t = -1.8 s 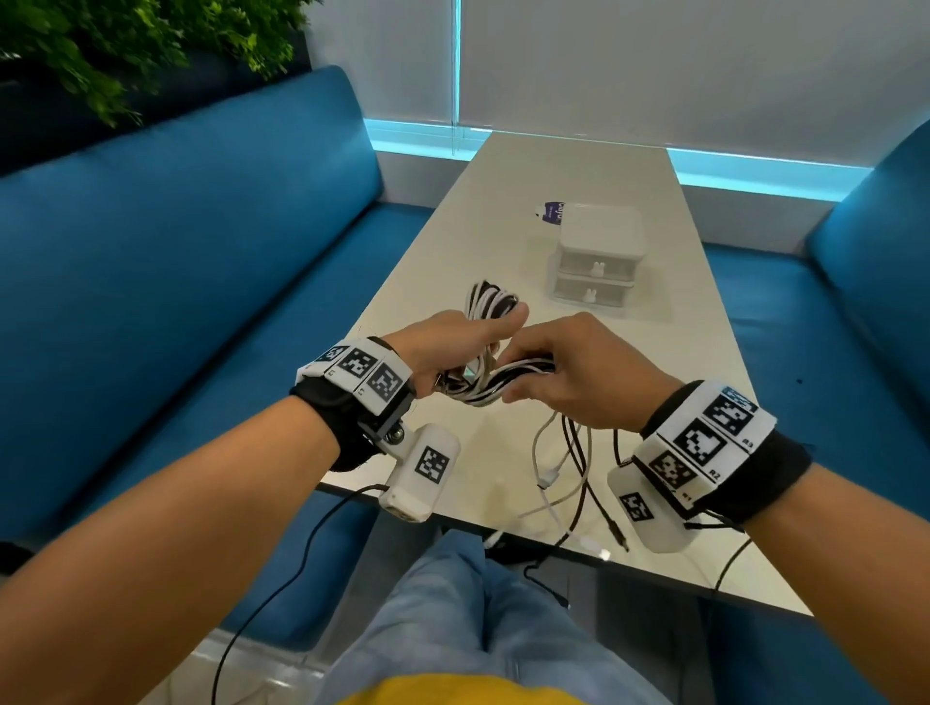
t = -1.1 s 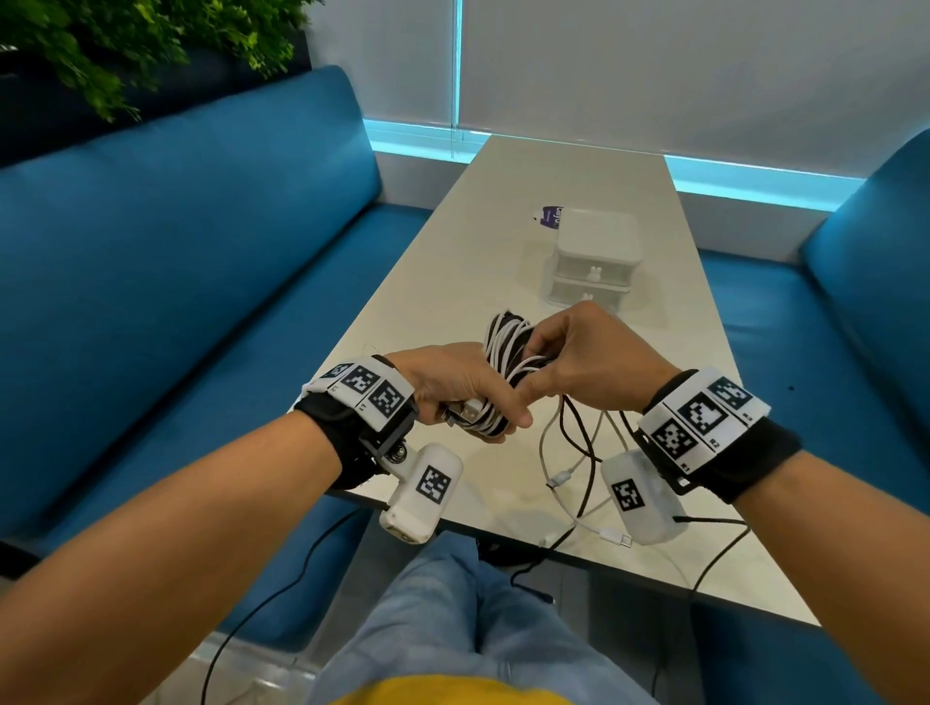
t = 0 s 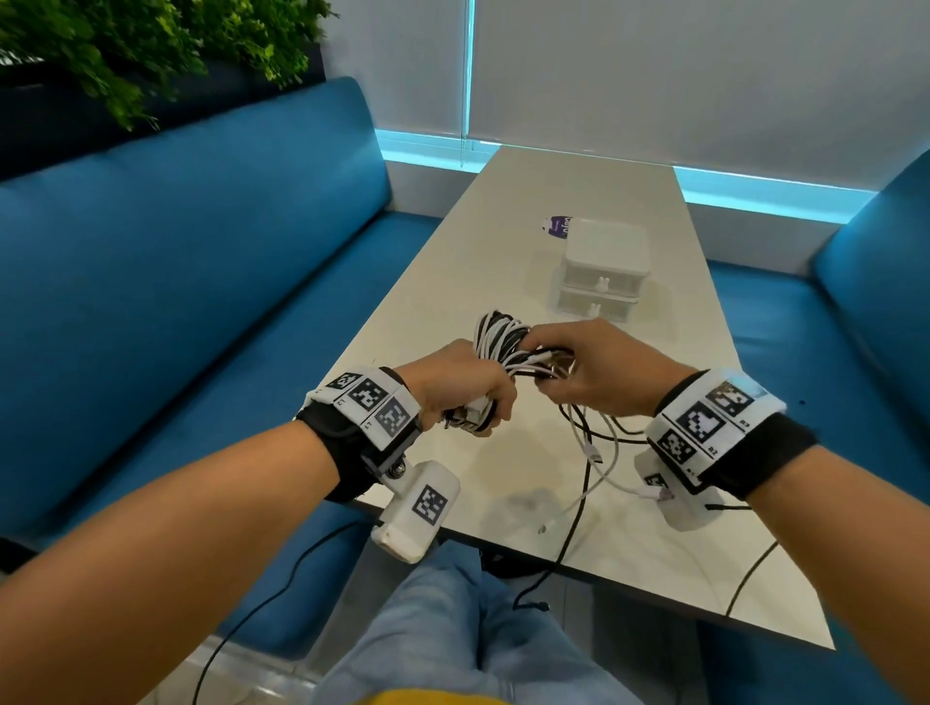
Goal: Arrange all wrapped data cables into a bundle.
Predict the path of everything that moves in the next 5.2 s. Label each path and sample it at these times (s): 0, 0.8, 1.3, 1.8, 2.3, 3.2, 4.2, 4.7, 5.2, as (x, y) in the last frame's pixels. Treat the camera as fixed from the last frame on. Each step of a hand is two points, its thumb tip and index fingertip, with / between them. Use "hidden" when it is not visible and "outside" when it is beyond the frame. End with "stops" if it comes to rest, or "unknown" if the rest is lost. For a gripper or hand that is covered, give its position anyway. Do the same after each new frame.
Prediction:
black and white cable bundle: (491, 366) (491, 330) (485, 348) (498, 366) (507, 358) (531, 367) (559, 371) (537, 384) (548, 376)
left hand: (498, 413)/(500, 403) (513, 363)/(512, 355) (516, 358)/(512, 361) (515, 397)/(511, 390) (526, 398)/(531, 389) (551, 404)/(545, 402) (589, 408)/(585, 390) (582, 416)/(584, 410) (584, 423)/(603, 381)
right hand: (539, 385)/(509, 363) (596, 372)/(618, 294) (518, 370)/(530, 257) (526, 385)/(527, 374) (509, 335)/(526, 352) (528, 307)/(511, 322) (542, 296)/(534, 281) (522, 320)/(546, 284) (531, 306)/(560, 287)

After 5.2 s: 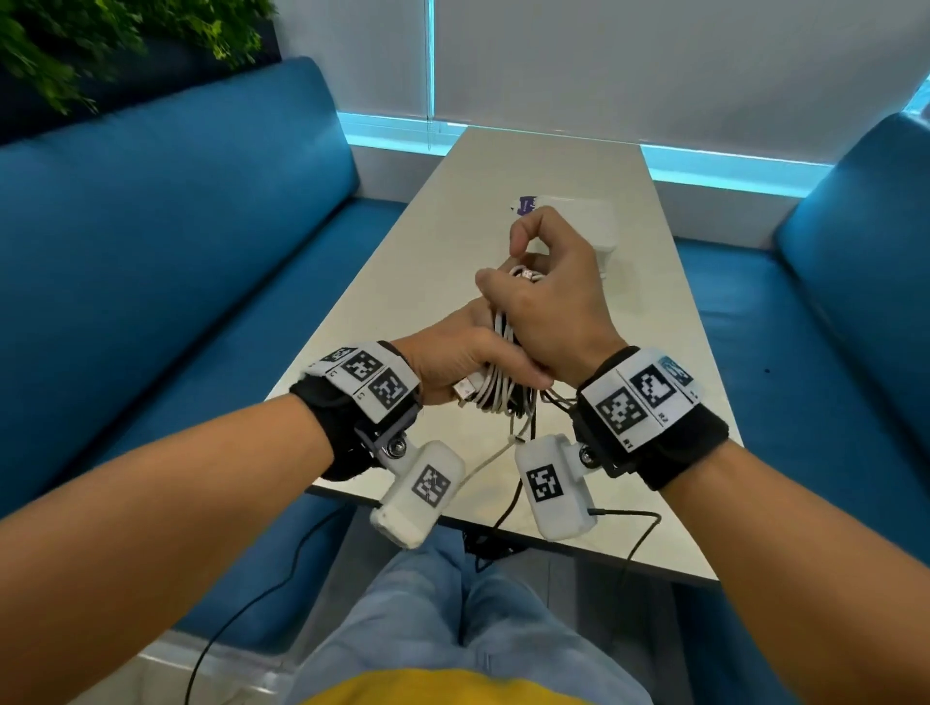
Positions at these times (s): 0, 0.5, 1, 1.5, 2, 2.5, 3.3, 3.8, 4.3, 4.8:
black and white cable bundle: (509, 349) (504, 363) (468, 309) (427, 297) (439, 296) (442, 335) (450, 381) (458, 389) (455, 387) (450, 376)
left hand: (545, 393)/(564, 351) (544, 352)/(554, 350) (501, 274)/(496, 300) (461, 258)/(427, 282) (472, 253)/(454, 279) (497, 294)/(459, 331) (501, 339)/(500, 382) (495, 434)/(490, 422) (478, 414)/(504, 400) (469, 399)/(505, 375)
right hand: (489, 278)/(516, 256) (466, 274)/(492, 268) (461, 384)/(461, 359) (486, 366)/(508, 389) (448, 389)/(476, 298) (475, 383)/(494, 381) (465, 393)/(480, 372) (475, 406)/(491, 340) (503, 355)/(493, 341) (505, 340)/(491, 328)

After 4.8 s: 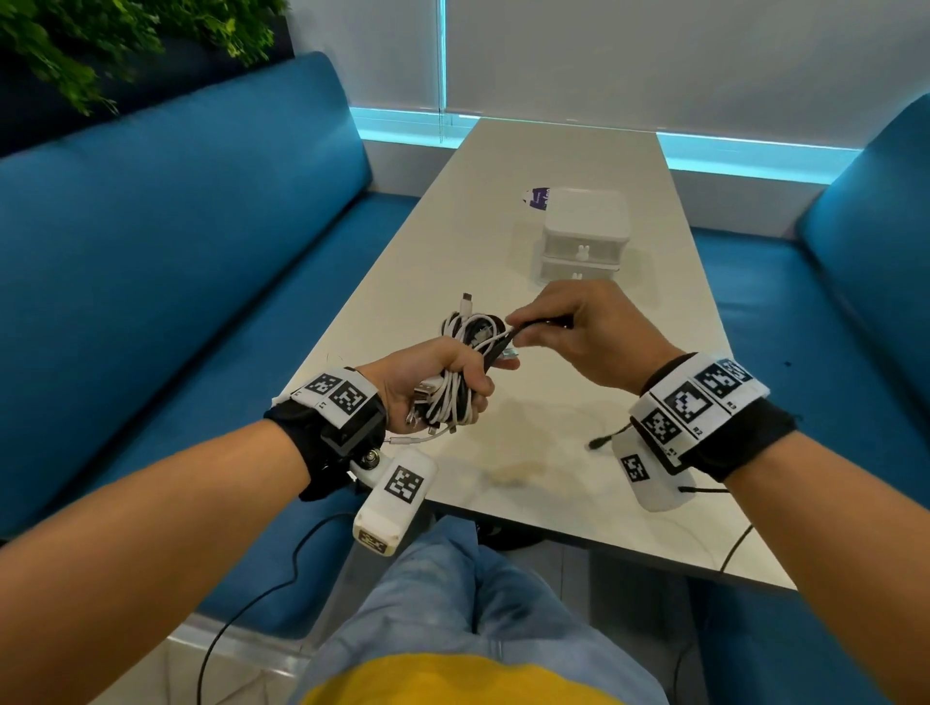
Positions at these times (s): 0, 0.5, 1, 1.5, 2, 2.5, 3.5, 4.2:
black and white cable bundle: (462, 369) (492, 335) (499, 339) (509, 329) (496, 336) (415, 295) (463, 392) (476, 363)
left hand: (481, 391)/(516, 368) (518, 367)/(523, 352) (525, 373)/(532, 357) (526, 369)/(543, 341) (521, 355)/(528, 343) (450, 289)/(447, 297) (498, 401)/(499, 405) (507, 375)/(507, 375)
right hand: (516, 333)/(503, 321) (529, 278)/(513, 263) (519, 273)/(486, 309) (470, 298)/(498, 272) (464, 277)/(479, 275) (480, 357)/(467, 371) (482, 344)/(492, 342) (517, 318)/(518, 332)

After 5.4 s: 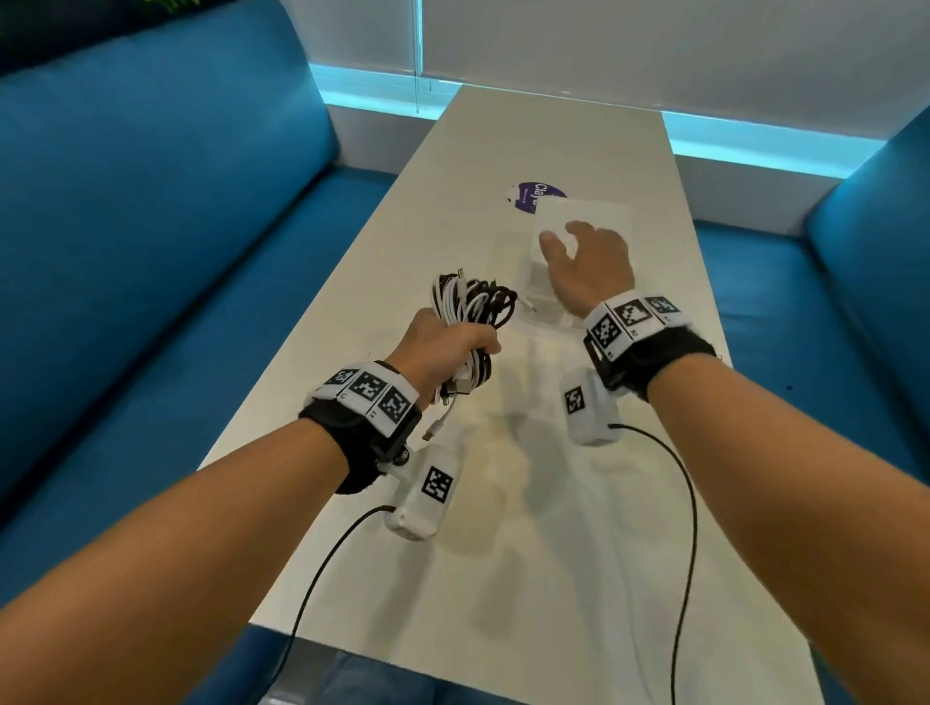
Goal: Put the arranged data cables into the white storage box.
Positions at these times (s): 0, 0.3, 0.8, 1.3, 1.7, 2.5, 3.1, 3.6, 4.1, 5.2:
black and white cable bundle: (468, 323) (471, 318) (474, 366) (469, 385) (468, 388) (469, 394) (489, 411) (522, 525) (525, 557) (501, 489)
white storage box: (580, 250) (571, 260) (503, 367) (496, 382) (494, 389) (494, 386) stops
clear plastic drawer: (549, 593) (549, 593) (549, 593) (489, 534) (480, 581) (488, 555) (479, 604) stops
left hand: (493, 345)/(478, 339) (489, 345)/(480, 338) (475, 405)/(462, 389) (474, 424)/(466, 410) (471, 424)/(464, 411) (471, 432)/(466, 411) (470, 434)/(469, 421) (496, 482)/(514, 455) (504, 501)/(601, 445) (475, 511)/(485, 384)
right hand: (546, 232)/(565, 225) (550, 299)/(555, 261) (568, 383)/(552, 367) (485, 448)/(499, 462) (518, 492)/(544, 520) (554, 497)/(574, 501) (574, 382)/(565, 416) (465, 561)/(483, 513) (462, 565)/(477, 566) (519, 516)/(531, 517)

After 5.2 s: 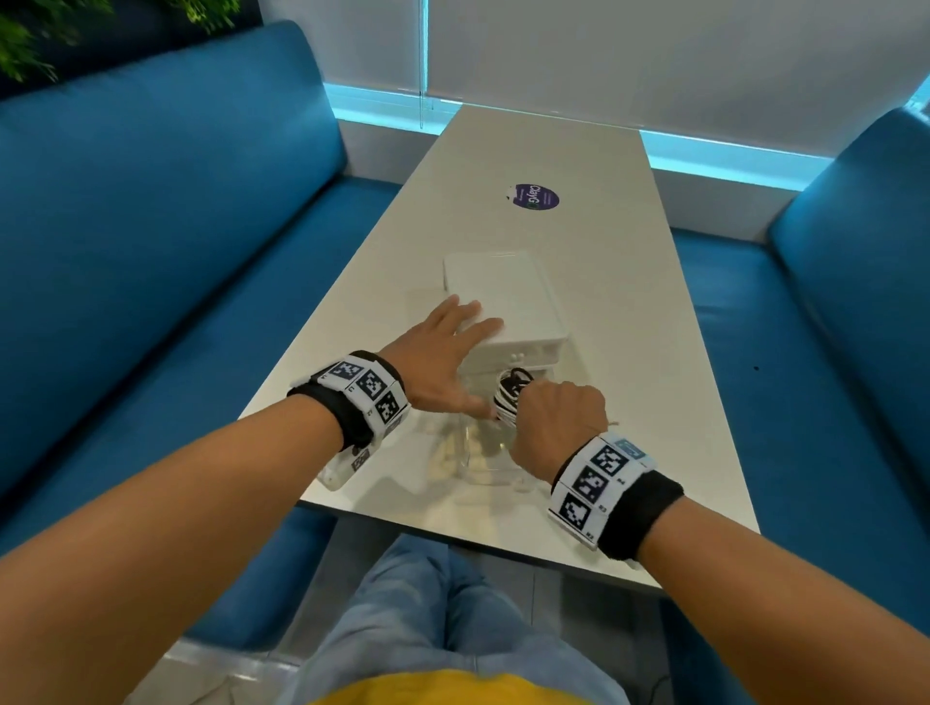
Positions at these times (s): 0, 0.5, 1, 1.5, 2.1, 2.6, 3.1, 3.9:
black and white cable bundle: (513, 395) (497, 395) (499, 402) (502, 410) (514, 404) (498, 409) (499, 403) (493, 408)
left hand: (493, 412)/(498, 317) (479, 392)/(497, 317) (484, 384)/(503, 314) (507, 390)/(502, 315) (526, 385)/(502, 319) (500, 409)/(503, 316) (511, 408)/(503, 313) (512, 405)/(502, 316)
right hand: (527, 419)/(537, 413) (474, 410)/(517, 417) (490, 419)/(534, 397) (521, 400)/(534, 409) (504, 413)/(529, 375) (515, 413)/(530, 387) (513, 395)/(525, 390) (515, 387)/(522, 387)

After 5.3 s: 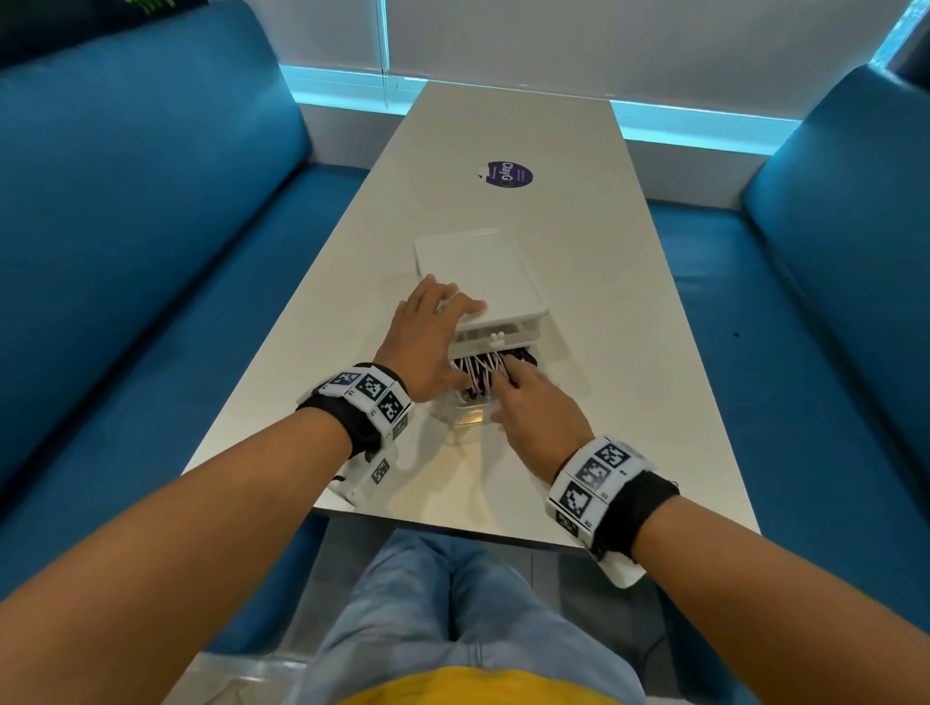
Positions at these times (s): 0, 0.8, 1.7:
clear plastic drawer: (481, 391) (480, 383) (491, 360)
left hand: (471, 380)/(477, 303) (462, 364)/(477, 308) (459, 349)/(479, 299)
right hand: (500, 410)/(495, 382) (513, 388)/(495, 378) (531, 345)/(521, 283)

